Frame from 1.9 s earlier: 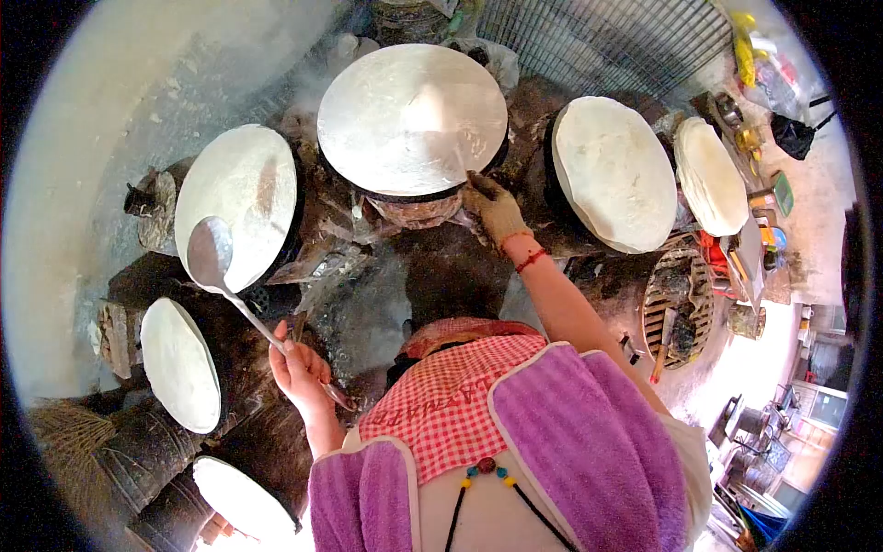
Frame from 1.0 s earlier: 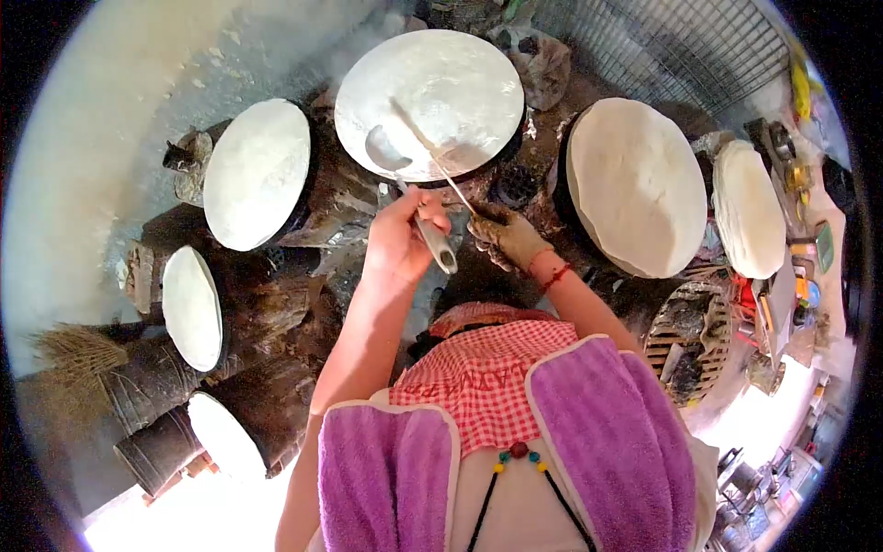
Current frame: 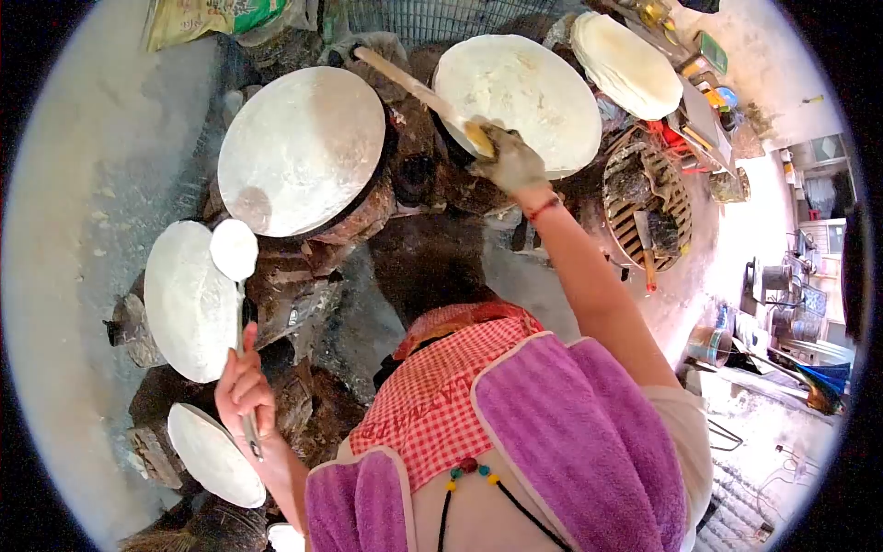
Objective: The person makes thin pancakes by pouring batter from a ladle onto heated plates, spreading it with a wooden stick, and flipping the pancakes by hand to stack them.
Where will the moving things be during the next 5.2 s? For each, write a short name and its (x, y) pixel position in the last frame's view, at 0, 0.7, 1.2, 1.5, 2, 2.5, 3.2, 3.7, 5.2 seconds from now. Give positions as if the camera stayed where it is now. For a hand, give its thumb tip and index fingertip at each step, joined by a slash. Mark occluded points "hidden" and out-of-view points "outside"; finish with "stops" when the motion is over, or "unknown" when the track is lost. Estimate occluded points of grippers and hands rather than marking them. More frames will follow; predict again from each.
metal ladle: (240, 306) (264, 325) (358, 260) (350, 212) (550, 85) (582, 81) (457, 78) (331, 168) (364, 226)
wooden spreading stick: (421, 94) (410, 88) outside (680, 5) (704, 102) (667, 125) (564, 97) (586, 90) (566, 89)
thin round pancake: (517, 105) (520, 101) (557, 58) (612, 28) (623, 65) stops
left hand: (227, 353)/(252, 326) (270, 403)/(288, 362) (342, 326)/(375, 290) (333, 276)/(367, 241) (546, 108)/(558, 112) (585, 93)/(585, 101) (481, 96)/(468, 89) (375, 218)/(366, 204) (454, 251)/(421, 236)
right hand: (480, 159)/(493, 128) (477, 127)/(475, 113) (586, 20)/(584, 9) outside (673, 98)/(673, 100) (676, 162)/(672, 153) (575, 164)/(578, 156) (584, 148)/(588, 134) (600, 119)/(592, 106)

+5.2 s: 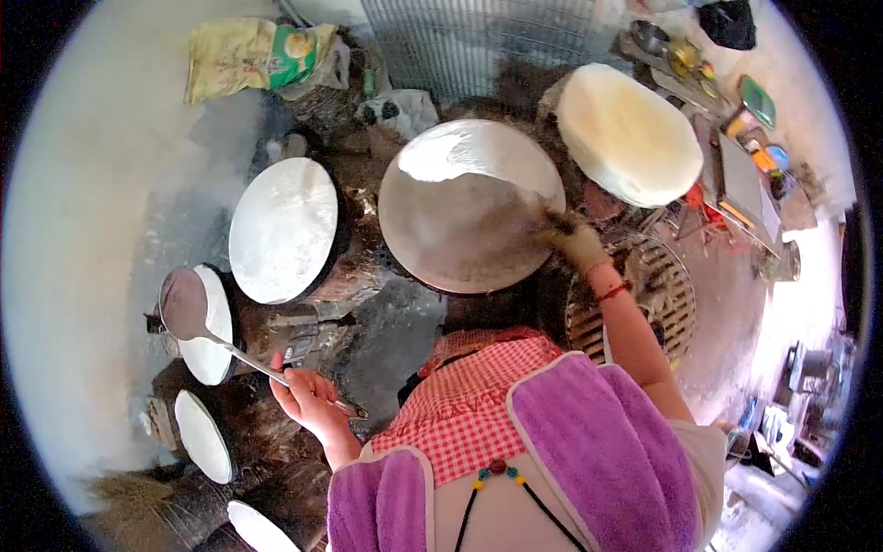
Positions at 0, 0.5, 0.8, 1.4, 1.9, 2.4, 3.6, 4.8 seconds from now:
metal ladle: (230, 348) (234, 347) (245, 316) (363, 255) (441, 305) (263, 365) (322, 353) (268, 398)
wooden spreading stick: (504, 190) (485, 150) (482, 199) (447, 212) (546, 301) (432, 274) (521, 190) (482, 244)
left hand: (288, 370)/(278, 354) (279, 366)/(272, 350) (284, 340)/(281, 326) (365, 313)/(355, 285) (412, 365)/(416, 335) (284, 395)/(291, 381) (345, 380)/(351, 361) (308, 416)/(304, 403)
right hand: (541, 226)/(540, 207) (540, 191)/(533, 175) (535, 226)/(528, 210) (512, 249)/(511, 228) (529, 378)/(547, 360) (443, 325)/(441, 318) (552, 255)/(559, 243) (532, 307)/(533, 282)

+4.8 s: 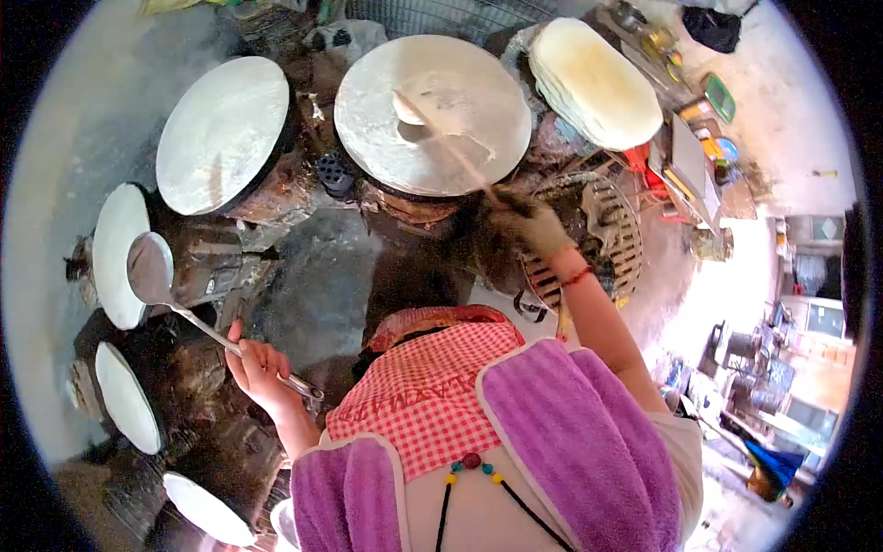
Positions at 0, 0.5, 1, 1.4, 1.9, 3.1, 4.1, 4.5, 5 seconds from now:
metal ladle: (193, 319) (322, 243) (376, 201) (392, 199) (427, 228) (261, 411) (231, 482) (241, 504) (268, 533)
wooden spreading stick: (448, 148) (477, 175) (480, 182) (460, 186) (456, 176) (366, 212) (154, 272) (104, 252) (111, 274)
thin round pancake: (127, 397) (127, 397) (127, 397) (127, 397) (127, 397) (127, 397) (127, 397) (127, 397) (148, 359)
left hand: (242, 340)/(237, 324) (357, 296)/(360, 274) (390, 215)/(396, 216) (390, 212)/(405, 214) (447, 250)/(443, 244) (275, 428)/(277, 411) (255, 500)/(241, 480) (263, 522)/(247, 501) (283, 540)/(272, 527)
right hand: (498, 216)/(499, 192) (546, 232)/(538, 209) (490, 234)/(492, 214) (474, 232)/(472, 212) (481, 242)/(480, 218) (434, 260)/(428, 238) (190, 263)/(178, 258) (142, 299)/(144, 295) (134, 291)/(140, 281)

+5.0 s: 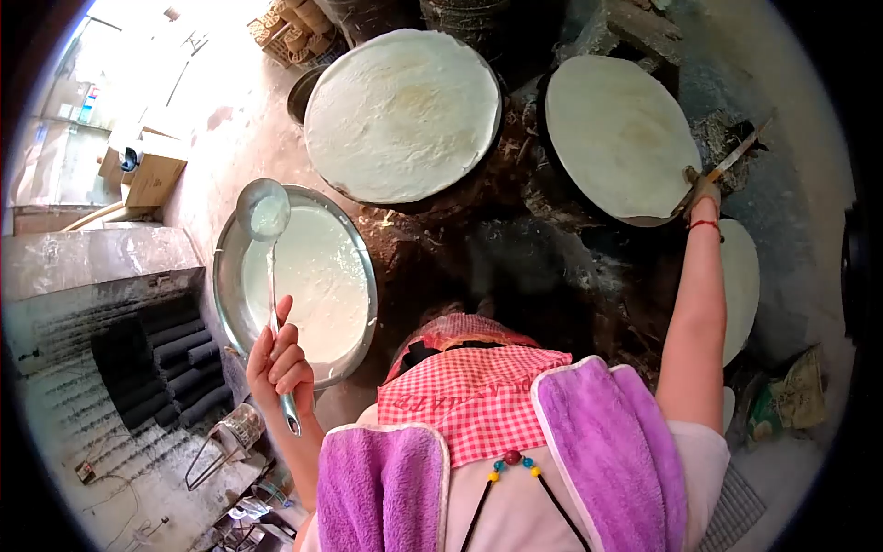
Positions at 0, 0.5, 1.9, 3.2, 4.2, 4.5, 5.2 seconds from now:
metal ladle: (270, 276) (260, 239) outside (329, 167) (286, 203) (262, 217) (243, 331)
wooden spreading stick: (727, 161) (773, 149) outside (430, 215) (369, 178) (323, 124) (323, 147)
thin round pancake: (622, 137) (640, 125) outside hidden hidden hidden hidden
left hand: (262, 330)/(287, 298) (244, 300)/(271, 271) outside (329, 203)/(343, 192) (286, 213)/(297, 205) (254, 237)/(279, 224) (242, 360)/(252, 342)
right hand: (689, 169)/(689, 183) (717, 153)/(725, 174) outside (463, 316)/(465, 288) (414, 250)/(418, 223) (379, 247)/(380, 204) (372, 197)/(366, 171)

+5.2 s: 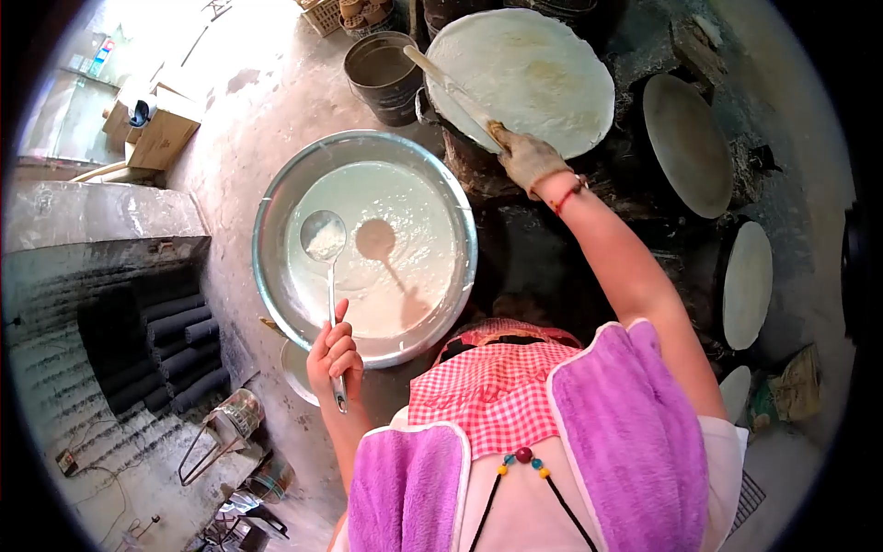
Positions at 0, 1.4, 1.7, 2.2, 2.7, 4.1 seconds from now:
metal ladle: (331, 287) (426, 285) (407, 287) (353, 292) (378, 260) (498, 277)
wooden spreading stick: (455, 94) (589, 134) (580, 150) (426, 239) (417, 237) (560, 253)
left hand: (325, 326)/(344, 302) (410, 331)/(440, 299) (391, 323)/(419, 296) (363, 323)/(374, 312) (386, 279)/(389, 290) (471, 305)/(513, 289)
right hand: (503, 153)/(497, 128) (607, 205)/(610, 185) (602, 230)/(604, 210) (485, 274)/(481, 251) (464, 274)/(462, 253) (635, 289)/(613, 274)

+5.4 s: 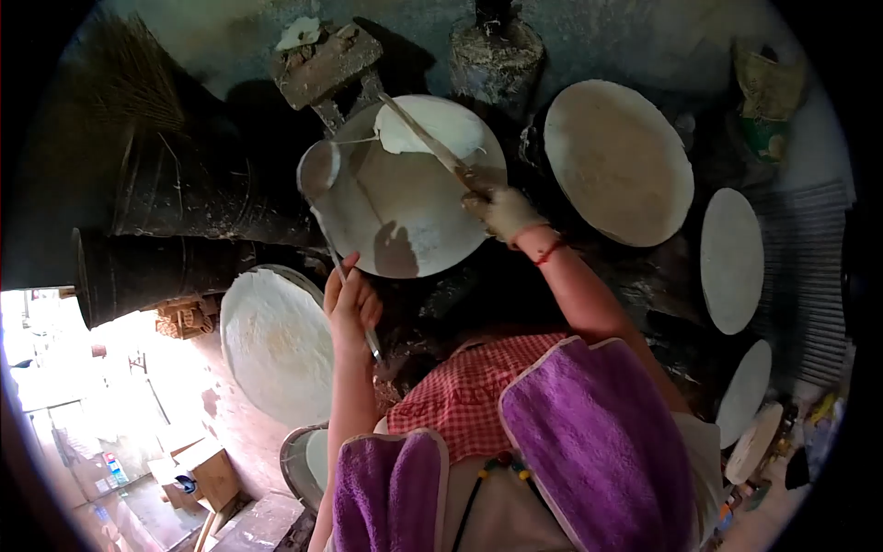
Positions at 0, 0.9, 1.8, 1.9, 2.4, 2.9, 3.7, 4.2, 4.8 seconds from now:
metal ladle: (331, 246) (240, 362) (276, 395) (272, 392) (265, 371) (267, 341) (376, 294) (412, 305) (313, 456)
wooden spreading stick: (435, 146) (476, 149) (423, 143) (387, 167) (409, 172) (431, 165) (439, 219) (510, 188) (456, 240)
left hand: (353, 272)/(356, 256) (294, 386)/(289, 369) (329, 405)/(324, 387) (326, 402)/(322, 383) (321, 385)/(316, 368) (315, 362)/(315, 347) (422, 357)/(391, 333) (435, 363)/(426, 334) (350, 468)/(349, 448)
right hand: (468, 204)/(462, 182) (482, 207)/(481, 192) (465, 165)/(455, 156) (459, 199)/(442, 185) (486, 175)/(472, 162) (499, 160)/(485, 149) (512, 221)/(493, 208) (511, 271)/(509, 263) (495, 289)/(497, 300)

